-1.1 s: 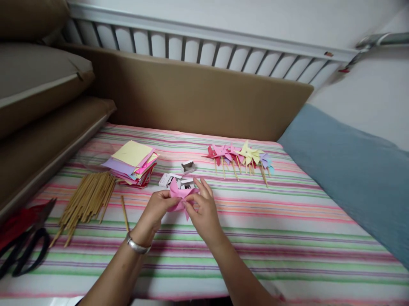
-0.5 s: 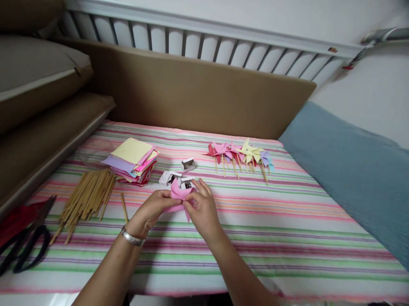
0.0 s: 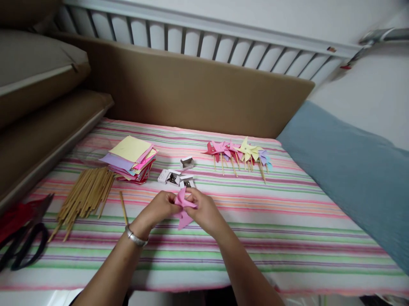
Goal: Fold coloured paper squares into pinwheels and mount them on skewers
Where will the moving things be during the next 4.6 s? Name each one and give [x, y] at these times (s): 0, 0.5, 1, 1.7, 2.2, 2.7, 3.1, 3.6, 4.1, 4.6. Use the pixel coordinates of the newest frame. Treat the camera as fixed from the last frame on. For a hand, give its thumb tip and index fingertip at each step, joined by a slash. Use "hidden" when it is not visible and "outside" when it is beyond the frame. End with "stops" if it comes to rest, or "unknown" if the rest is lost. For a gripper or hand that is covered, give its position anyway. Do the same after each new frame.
pink paper pinwheel: [183, 207] [188, 194] [175, 188] [178, 190] [181, 194] [181, 194] [180, 191] [183, 197] [147, 176] [138, 176]
left hand: [183, 209]/[182, 210] [186, 189]/[186, 186] [177, 186]/[175, 186] [181, 190]/[178, 191] [183, 195]/[182, 194] [184, 195]/[183, 193] [181, 193]/[179, 192] [186, 198]/[185, 195] [151, 179]/[149, 177] [140, 177]/[140, 177]
right hand: [189, 207]/[182, 192] [191, 191]/[194, 183] [191, 191]/[193, 181] [185, 197]/[181, 198] [187, 195]/[185, 198] [187, 195]/[186, 197] [190, 192]/[190, 188] [183, 197]/[183, 197] [193, 186]/[189, 187] [187, 184]/[187, 183]

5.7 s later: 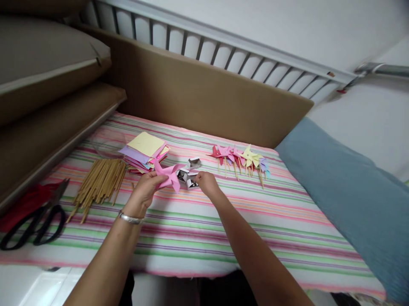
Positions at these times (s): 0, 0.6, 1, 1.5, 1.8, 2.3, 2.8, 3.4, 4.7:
pink paper pinwheel: [168, 176] [171, 177] [172, 177] [174, 179] [177, 182] [181, 184] [181, 185] [193, 190] [197, 192]
left hand: [171, 177]/[169, 176] [174, 179]/[173, 176] [174, 179]/[173, 178] [177, 181]/[174, 180] [180, 183]/[177, 182] [184, 186]/[181, 185] [185, 187]/[181, 187] [197, 193]/[196, 192] [202, 195]/[202, 192]
right hand: [197, 180]/[195, 183] [193, 183]/[191, 184] [196, 181]/[193, 184] [207, 200]/[201, 199] [204, 204]/[200, 203] [208, 198]/[203, 198] [208, 200]/[203, 202] [200, 198]/[198, 198] [201, 197]/[199, 196]

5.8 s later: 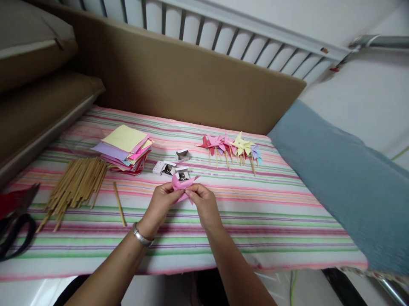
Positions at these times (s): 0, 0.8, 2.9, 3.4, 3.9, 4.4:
pink paper pinwheel: [183, 189] [183, 186] [168, 207] [186, 198] [182, 198] [182, 197]
wooden skewer: [120, 204] [120, 204] hidden [186, 189] [182, 188] [181, 188]
left hand: [186, 189]/[185, 191] [186, 190]/[184, 189] [174, 209]/[174, 209] [185, 195]/[186, 196] [182, 193]/[183, 192] [181, 192]/[183, 191]
right hand: [186, 190]/[187, 192] [186, 189]/[188, 192] [172, 179]/[172, 183] [193, 190]/[187, 190] [187, 192]/[185, 192] [188, 194]/[184, 192]

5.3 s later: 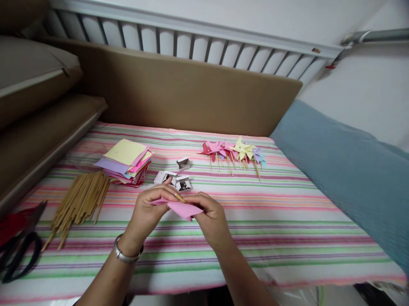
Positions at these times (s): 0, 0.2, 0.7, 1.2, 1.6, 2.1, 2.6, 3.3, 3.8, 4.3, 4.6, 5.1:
pink paper pinwheel: [180, 208] [179, 208] [179, 207] [177, 203] [175, 202] [174, 195] [166, 184] [235, 162] [264, 153] stops
wooden skewer: [181, 199] [181, 199] [179, 198] [179, 195] [179, 194] [180, 199] [181, 202] [241, 177] [267, 166] [265, 168] stops
left hand: [179, 202]/[179, 204] [179, 202]/[178, 203] [179, 201]/[176, 204] [176, 201]/[174, 200] [177, 199]/[175, 200] [176, 194]/[171, 190] [163, 185]/[157, 173] [193, 208]/[189, 197] [192, 208]/[189, 199] [189, 214]/[189, 204] [150, 220]/[153, 216] [114, 164]/[124, 156]
right hand: [188, 205]/[181, 201] [188, 204]/[181, 200] [187, 203]/[181, 199] [186, 200]/[181, 196] [185, 199]/[181, 198] [187, 204]/[179, 199] [190, 212]/[189, 215] unknown

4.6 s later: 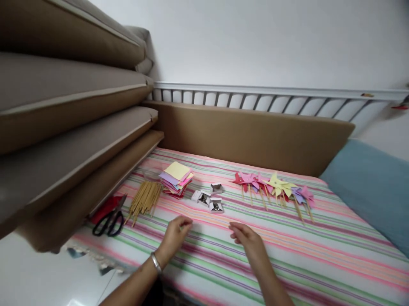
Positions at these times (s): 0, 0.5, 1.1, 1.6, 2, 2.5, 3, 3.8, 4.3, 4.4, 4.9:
yellow paper square: [177, 170] [177, 170] [181, 170] [182, 168] [201, 181] [219, 205] [207, 201] [208, 202] [226, 196] [225, 196] [205, 198]
left hand: [193, 223]/[194, 221] [172, 177]/[179, 172] [178, 177]/[179, 175] [179, 168]/[177, 168] [196, 178]/[193, 177] [213, 199]/[211, 195] [207, 199]/[206, 197] [209, 205]/[211, 199] [207, 199]/[206, 193] [206, 195]/[211, 198] [205, 198]/[204, 193]
right hand: [235, 227]/[232, 224] [210, 223]/[207, 222] [208, 224]/[204, 223] [209, 224]/[204, 222] [223, 211]/[218, 208] [226, 206]/[224, 208] [223, 202]/[218, 206] [223, 210]/[224, 198] [230, 211]/[226, 207] [229, 212]/[224, 209] [211, 218]/[207, 215]

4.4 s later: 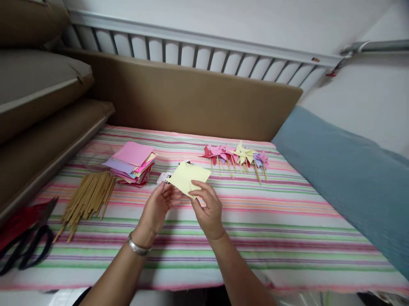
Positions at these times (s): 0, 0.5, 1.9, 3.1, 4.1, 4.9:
yellow paper square: [189, 178] [166, 185] [179, 196] [184, 193] [170, 188] [167, 191]
left hand: [166, 182]/[174, 183] [166, 185]/[166, 178] [181, 198]/[181, 192] [181, 195]/[180, 194] [168, 190]/[168, 188] [169, 190]/[168, 189]
right hand: [194, 197]/[189, 195] [175, 206]/[170, 205] [185, 195]/[190, 182] [184, 193]/[189, 183] [175, 206]/[167, 205] [176, 207]/[168, 204]

